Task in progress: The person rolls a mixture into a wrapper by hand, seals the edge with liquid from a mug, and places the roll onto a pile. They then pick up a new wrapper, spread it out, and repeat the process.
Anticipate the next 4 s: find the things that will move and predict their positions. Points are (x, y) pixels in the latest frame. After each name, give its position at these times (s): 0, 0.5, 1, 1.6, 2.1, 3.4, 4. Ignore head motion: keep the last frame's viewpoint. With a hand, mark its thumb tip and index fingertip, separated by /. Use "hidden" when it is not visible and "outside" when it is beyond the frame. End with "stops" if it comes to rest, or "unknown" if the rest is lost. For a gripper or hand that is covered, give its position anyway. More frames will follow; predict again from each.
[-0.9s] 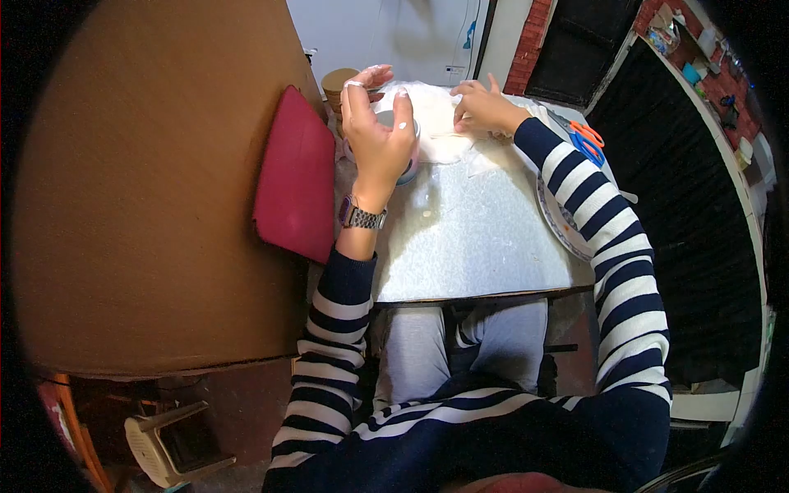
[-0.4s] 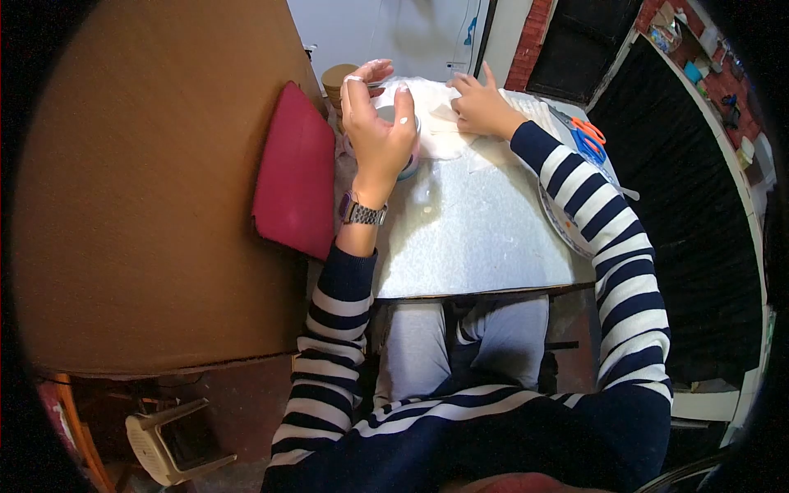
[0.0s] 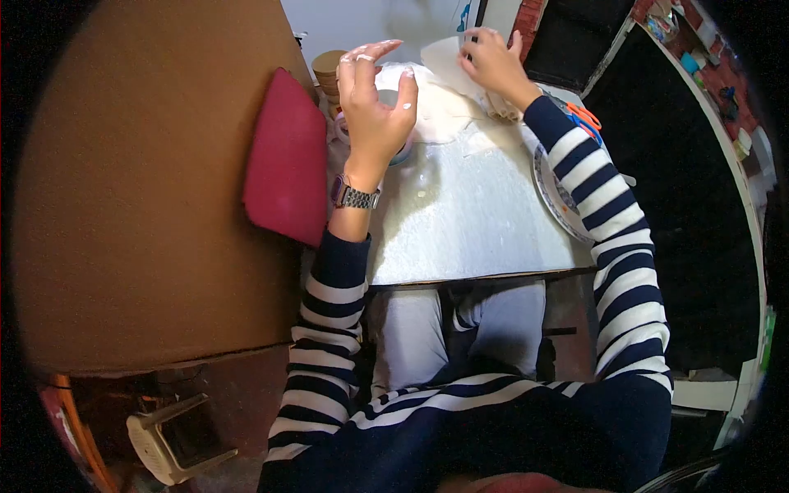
thin translucent white wrapper: (451, 67) (467, 118) (469, 135) (477, 201) (494, 200) (466, 200) (466, 200)
left hand: (408, 72)/(398, 45) (457, 107)/(448, 63) (463, 118)/(463, 81) (442, 214)/(449, 208) (453, 214)/(459, 203) (464, 119)/(472, 100) (458, 120)/(461, 104)
right hand: (463, 60)/(465, 55) (482, 104)/(481, 92) (495, 155)/(487, 134) (518, 226)/(513, 220) (545, 217)/(543, 205) (475, 150)/(479, 144) (470, 154)/(479, 147)

